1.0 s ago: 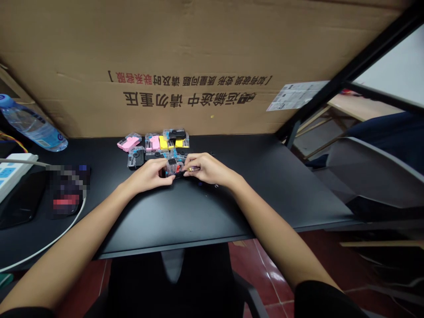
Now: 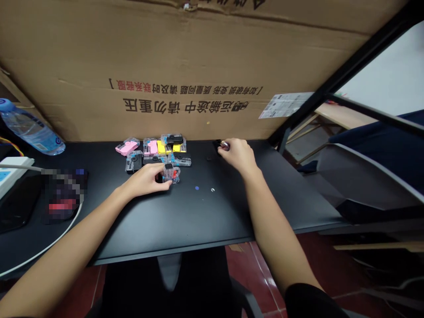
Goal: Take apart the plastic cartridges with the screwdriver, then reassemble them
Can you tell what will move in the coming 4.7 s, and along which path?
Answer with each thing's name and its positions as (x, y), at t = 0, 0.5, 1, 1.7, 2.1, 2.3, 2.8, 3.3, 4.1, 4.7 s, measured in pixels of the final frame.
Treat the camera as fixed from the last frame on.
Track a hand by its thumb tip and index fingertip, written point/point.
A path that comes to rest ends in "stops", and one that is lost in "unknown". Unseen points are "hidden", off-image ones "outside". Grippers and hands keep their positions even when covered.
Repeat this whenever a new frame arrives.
purple screwdriver with gold cap: (225, 145) (218, 146) (224, 145) (206, 150) (194, 160) (191, 162) (192, 165) (190, 167) (199, 157) (197, 158)
clear plastic cartridge with red and blue parts: (171, 175) (171, 173) (172, 185) (150, 197) (150, 197) (150, 197) (150, 197) (150, 197) (149, 189) (155, 198)
clear plastic cartridge with red and blue parts: (181, 161) (181, 161) (181, 161) (181, 161) (179, 162) (179, 166) (173, 168) (169, 156) (173, 148) (171, 149)
black plastic cartridge clip: (217, 145) hidden hidden hidden (214, 155) stops
left hand: (170, 181)/(166, 180) (173, 178)/(173, 153) (173, 180)/(174, 179) (173, 183)/(160, 190) (164, 184)/(149, 186) (166, 176)/(152, 183) (173, 174)/(175, 168) (169, 160)/(168, 155) (156, 203)/(164, 181) (169, 182)/(161, 183)
right hand: (221, 149)/(220, 151) (213, 149)/(213, 149) (218, 146)/(219, 147) (197, 150)/(196, 149) (184, 167)/(185, 162) (184, 174)/(185, 165) (176, 173)/(176, 170) (175, 172)/(173, 166) (184, 159)/(185, 156) (182, 161)/(184, 157)

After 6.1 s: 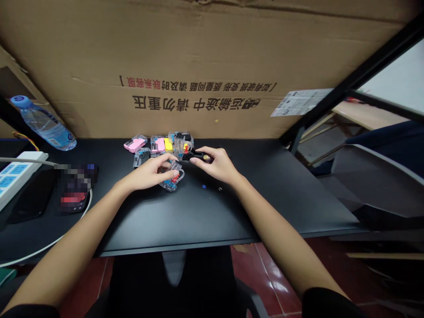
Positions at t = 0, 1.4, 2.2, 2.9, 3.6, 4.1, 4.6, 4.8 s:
purple screwdriver with gold cap: (205, 157) (200, 161) (191, 174) (208, 168) (203, 164) (199, 160) stops
clear plastic cartridge with red and blue parts: (172, 177) hidden (129, 156) stops
clear plastic cartridge with red and blue parts: (183, 148) (179, 155) (170, 173) (177, 178) (178, 177) (180, 177) (177, 172) (176, 172)
black plastic cartridge clip: (191, 156) (189, 161) (183, 178) (189, 187) (191, 185) (193, 186) (188, 177) (186, 176)
left hand: (180, 174)/(179, 167) (151, 150)/(145, 141) (180, 182)/(174, 174) (187, 195)/(188, 176) (190, 190)/(187, 180) (192, 191)/(189, 179) (188, 183)/(185, 172) (188, 183)/(185, 172)
right hand: (191, 159)/(192, 155) (188, 164)/(188, 158) (181, 184)/(181, 180) (203, 150)/(195, 168) (187, 153)/(194, 172) (190, 142)/(193, 164) (191, 146)/(193, 166) (190, 149)/(192, 168)

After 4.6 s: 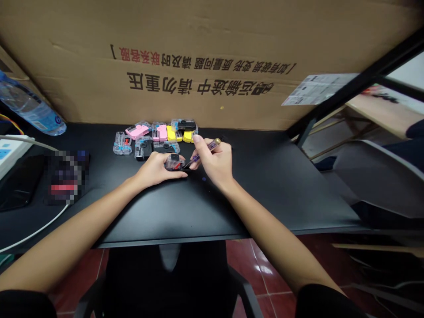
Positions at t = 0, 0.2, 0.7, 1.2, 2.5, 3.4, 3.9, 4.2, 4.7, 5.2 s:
purple screwdriver with gold cap: (202, 153) (200, 153) (200, 152) (199, 149) (196, 147) (204, 151) (198, 152) (192, 155) (195, 168) (194, 167)
clear plastic cartridge with red and blue parts: (175, 163) (174, 162) (173, 161) (174, 161) (174, 160) (170, 157) (155, 142) (158, 144) (163, 149) (165, 149)
black plastic cartridge clip: (187, 168) (185, 167) (185, 166) (185, 166) (185, 165) (183, 162) (174, 145) (175, 146) (176, 152) (177, 153)
left hand: (187, 175)/(184, 163) (187, 175)/(184, 162) (186, 173)/(182, 160) (185, 173)/(182, 160) (187, 173)/(183, 161) (182, 167)/(181, 151) (173, 146)/(164, 139) (174, 150)/(164, 142) (175, 155)/(168, 149) (175, 156)/(169, 149)
right hand: (192, 133)/(193, 157) (190, 136)/(192, 159) (191, 133)/(191, 156) (191, 131)/(191, 151) (186, 131)/(187, 154) (195, 131)/(196, 155) (191, 155)/(186, 153) (186, 157)/(182, 154) (189, 174)/(189, 178) (187, 177)/(184, 172)

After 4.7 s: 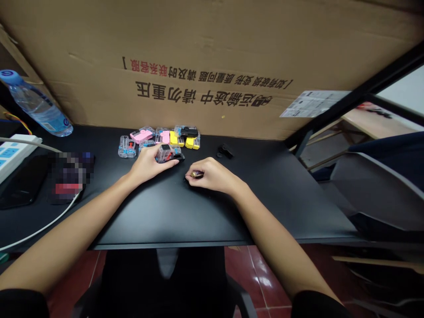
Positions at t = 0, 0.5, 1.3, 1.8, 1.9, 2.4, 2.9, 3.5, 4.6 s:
purple screwdriver with gold cap: (197, 174) (196, 173) (228, 150) (227, 152) (227, 152) (216, 150) (196, 164) (197, 164) (200, 163)
clear plastic cartridge with red and blue parts: (167, 154) (168, 154) (169, 155) (169, 155) (169, 155) (173, 165) (174, 159) (177, 160) (176, 162)
black plastic cartridge clip: (179, 157) (179, 158) (180, 159) (180, 159) (180, 159) (185, 172) (187, 167) stops
small black ring: (187, 180) (186, 177) (220, 156) (218, 158) (218, 158) hidden hidden hidden hidden
left hand: (178, 160)/(171, 154) (178, 161)/(172, 154) (179, 162)/(173, 154) (179, 162)/(173, 155) (179, 162)/(173, 155) (182, 176)/(180, 166) (180, 167)/(176, 163) (176, 169)/(166, 168) (176, 171)/(166, 169)
right hand: (191, 179)/(191, 183) (189, 182)/(186, 177) (222, 155)/(222, 154) (220, 157)/(220, 155) (220, 157)/(220, 155) (205, 151)/(204, 149) (188, 171)/(184, 164) (185, 170)/(184, 169) (190, 165)/(191, 171)

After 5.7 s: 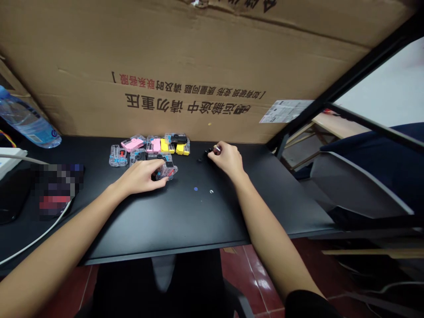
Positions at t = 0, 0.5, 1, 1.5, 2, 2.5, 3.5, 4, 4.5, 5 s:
purple screwdriver with gold cap: (217, 149) (214, 151) (211, 150) (209, 151) (206, 153) (189, 164) (187, 169) (188, 166) (188, 173) (200, 166)
clear plastic cartridge with red and blue parts: (166, 170) (166, 168) (112, 146) (108, 145) stops
clear plastic cartridge with black clip: (159, 157) (159, 157) (159, 157) (159, 157) (159, 157) (175, 175) (176, 176) (165, 166) (166, 175) (166, 175)
left hand: (167, 177)/(157, 176) (165, 169)/(171, 152) (112, 142)/(110, 138) (105, 142)/(102, 143) (126, 147)/(126, 142) (167, 177)/(177, 170) (171, 170)/(171, 162) (161, 156)/(163, 148) (175, 188)/(167, 178) (176, 189)/(176, 170)
right hand: (213, 154)/(214, 153) (208, 153)/(211, 153) (204, 149)/(204, 153) (203, 151)/(203, 155) (200, 153)/(199, 157) (178, 168)/(179, 166) (174, 175)/(180, 176) (178, 175)/(181, 172) (181, 187)/(182, 181) (198, 147)/(188, 168)

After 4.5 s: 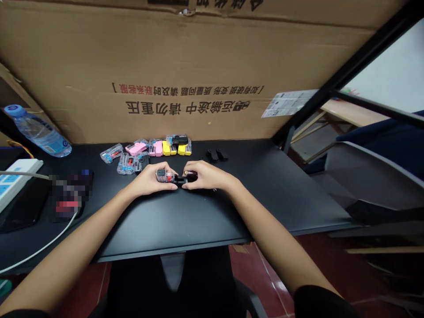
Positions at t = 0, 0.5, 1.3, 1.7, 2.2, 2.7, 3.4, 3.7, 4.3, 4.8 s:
purple screwdriver with gold cap: (189, 173) (200, 165) (195, 164) (193, 166) (194, 164) stops
left hand: (177, 188)/(170, 178) (179, 189)/(178, 170) (179, 190)/(178, 178) (178, 189)/(178, 177) (179, 190)/(179, 178) (179, 191)/(179, 179) (182, 188)/(182, 177) (183, 190)/(183, 178) (179, 188)/(180, 176) (179, 184)/(178, 172)
right hand: (184, 187)/(185, 181) (195, 147)/(189, 167) (185, 149)/(185, 167) (180, 155)/(184, 171) (183, 151)/(185, 169) (182, 152)/(185, 169) (177, 156)/(191, 175) (177, 157)/(191, 174) (182, 151)/(183, 167) (186, 148)/(186, 165)

